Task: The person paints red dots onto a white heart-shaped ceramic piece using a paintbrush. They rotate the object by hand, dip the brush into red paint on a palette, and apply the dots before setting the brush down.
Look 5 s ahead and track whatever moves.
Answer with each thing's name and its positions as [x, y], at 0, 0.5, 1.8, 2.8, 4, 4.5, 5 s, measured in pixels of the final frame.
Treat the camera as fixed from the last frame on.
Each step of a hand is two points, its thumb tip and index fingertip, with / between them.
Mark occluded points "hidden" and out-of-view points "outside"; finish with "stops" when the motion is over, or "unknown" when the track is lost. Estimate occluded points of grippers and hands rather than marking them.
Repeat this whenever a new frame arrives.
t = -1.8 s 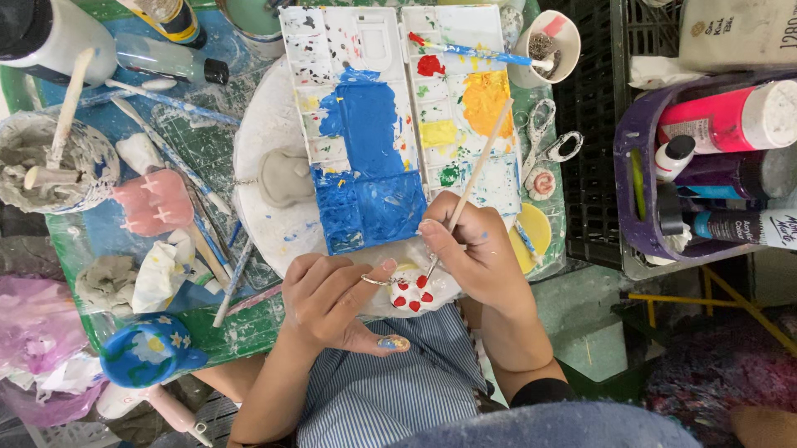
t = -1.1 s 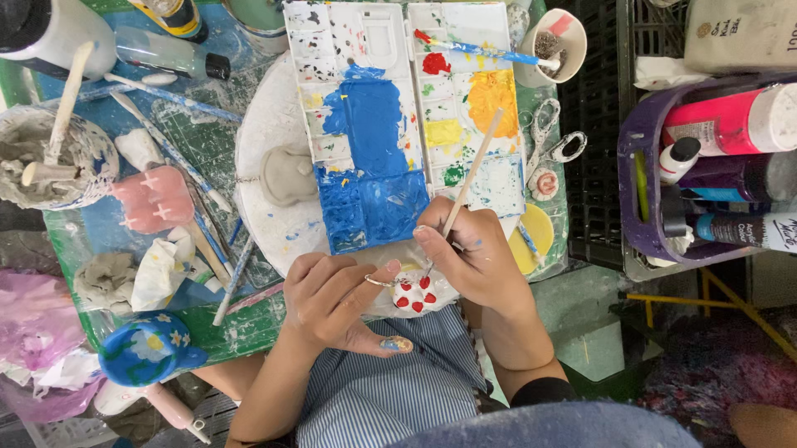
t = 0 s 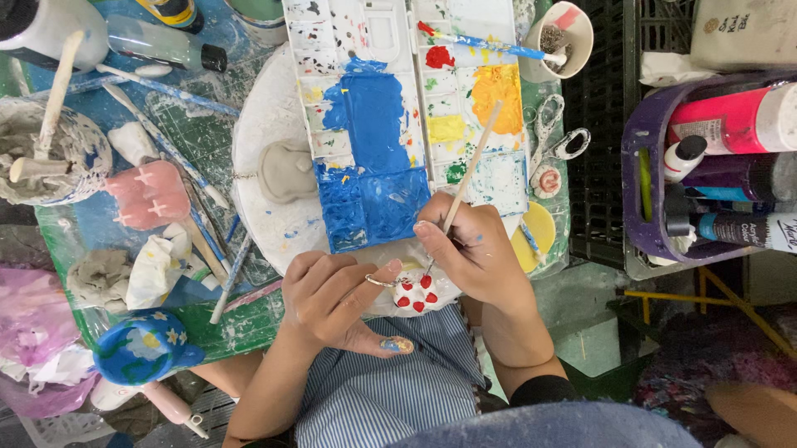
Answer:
thin wooden-handled paintbrush: [463, 189] [481, 187] [556, 271] [534, 290] [531, 319] [526, 315] [530, 311]
right hand: [420, 227]/[429, 237] [433, 223]/[435, 234] [506, 265]/[495, 261] [495, 289]/[483, 278] [469, 305]/[462, 291] stops

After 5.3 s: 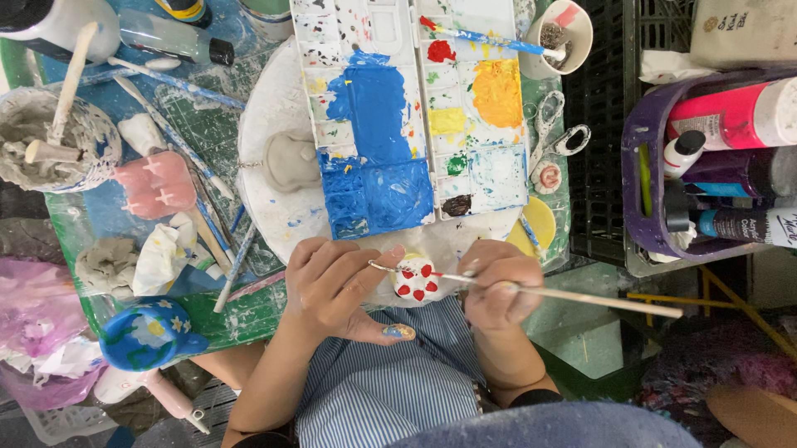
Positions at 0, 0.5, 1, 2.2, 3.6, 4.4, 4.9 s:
thin wooden-handled paintbrush: [555, 294] [549, 264] [531, 257] [529, 254] [532, 261] [455, 186] [402, 182]
white ceramic keychain charm with red dots: [415, 280] [414, 284] [396, 283] stops
left hand: [419, 333]/[391, 251] [438, 335]/[422, 250] [419, 332]/[417, 249] [423, 335]/[394, 219] [418, 343]/[395, 247] [369, 309]/[355, 283] [366, 300]/[355, 280]
right hand: [503, 287]/[489, 273] [518, 261]/[503, 249] [509, 253]/[503, 244] [500, 249]/[496, 245] [499, 259]/[497, 254] [410, 232]/[418, 233] [379, 228]/[393, 231]

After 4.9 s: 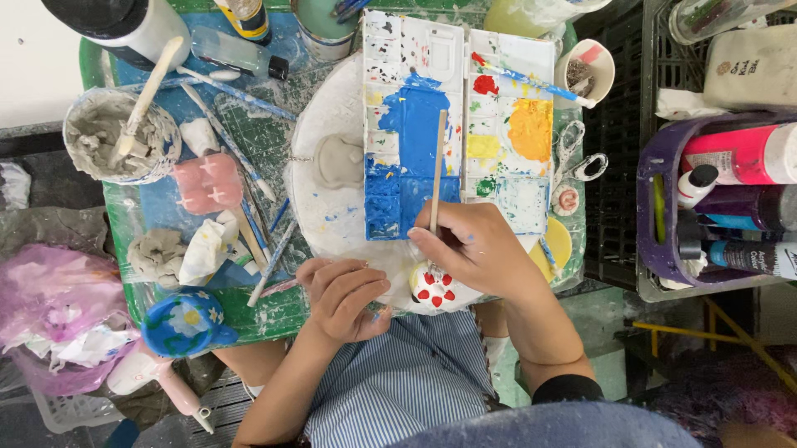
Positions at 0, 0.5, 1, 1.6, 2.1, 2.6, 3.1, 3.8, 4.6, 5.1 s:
thin wooden-handled paintbrush: [437, 193] [570, 271] [506, 363] [517, 324] [506, 328] [510, 329] [513, 331] [520, 336] [514, 334] [522, 339]
left hand: [393, 302]/[384, 282] [393, 301]/[383, 281] [392, 291]/[382, 275] [388, 285]/[376, 266] stops
right hand: [413, 233]/[426, 238] [508, 274]/[508, 270] [451, 330]/[467, 329] [481, 312]/[478, 295] [466, 306]/[467, 295] [468, 305]/[472, 294] [463, 314]/[469, 296] [471, 320]/[479, 299] [465, 312]/[469, 296] [477, 320]/[484, 301]

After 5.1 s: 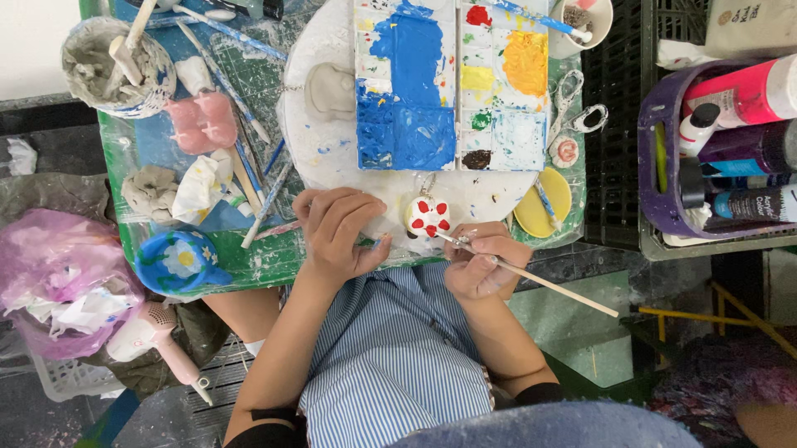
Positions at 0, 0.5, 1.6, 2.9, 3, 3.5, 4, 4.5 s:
thin wooden-handled paintbrush: [526, 274] [520, 278] [493, 299] [511, 293] [530, 282] [451, 318] [437, 314] [445, 311]
left hand: [393, 230]/[378, 205] [394, 229]/[378, 206] [393, 230]/[379, 205] [398, 236]/[382, 209] [401, 250]/[383, 216] [386, 271]/[374, 223] [382, 277]/[369, 224] [385, 279]/[370, 222]
right hand: [479, 255]/[486, 241] [471, 255]/[478, 241] [449, 262]/[454, 256] [473, 268]/[475, 254] [506, 268]/[503, 251] [420, 284]/[439, 281] [413, 266]/[428, 269] [422, 263]/[438, 265]

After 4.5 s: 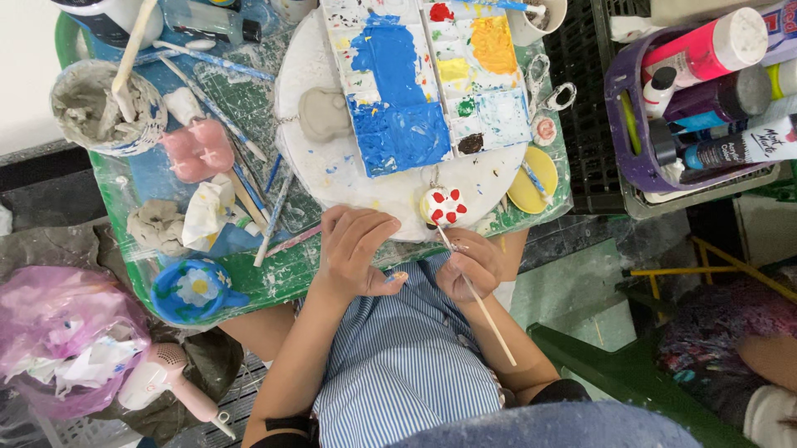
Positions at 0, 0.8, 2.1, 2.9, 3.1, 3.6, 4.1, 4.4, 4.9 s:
thin wooden-handled paintbrush: [476, 294] [482, 295] [569, 232] [548, 249] [558, 245] [569, 222] [563, 186] [605, 98] [583, 83]
left hand: [413, 274]/[392, 223] [414, 275]/[394, 224] [404, 249]/[385, 220] [414, 239]/[397, 214] [414, 240]/[395, 215] [403, 237]/[386, 215] [398, 220]/[381, 204] [375, 163]/[376, 154] [373, 135]/[366, 136]
right hand: [447, 253]/[462, 253] [451, 258]/[469, 256] [532, 233]/[529, 219] [499, 230]/[491, 221] [519, 237]/[504, 227] [539, 219]/[525, 212] [530, 192]/[516, 191] [551, 94]/[552, 99] [544, 89]/[546, 89]

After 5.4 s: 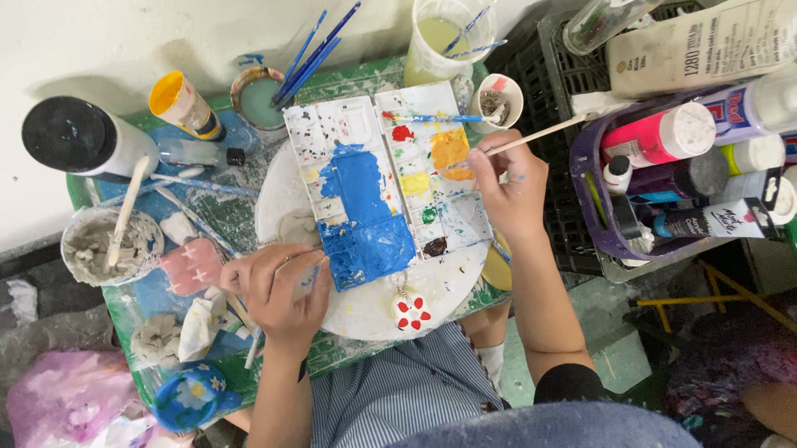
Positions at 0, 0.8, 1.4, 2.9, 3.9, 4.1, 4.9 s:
thin wooden-handled paintbrush: [508, 146] [468, 142] [523, 308] [516, 303] [464, 241] [460, 243] [456, 242]
right hand: [473, 151]/[481, 152] [438, 142]/[440, 138] [505, 317]/[489, 309] [496, 312]/[480, 305] [449, 266]/[439, 281] [447, 266]/[438, 281] [442, 265]/[435, 280]

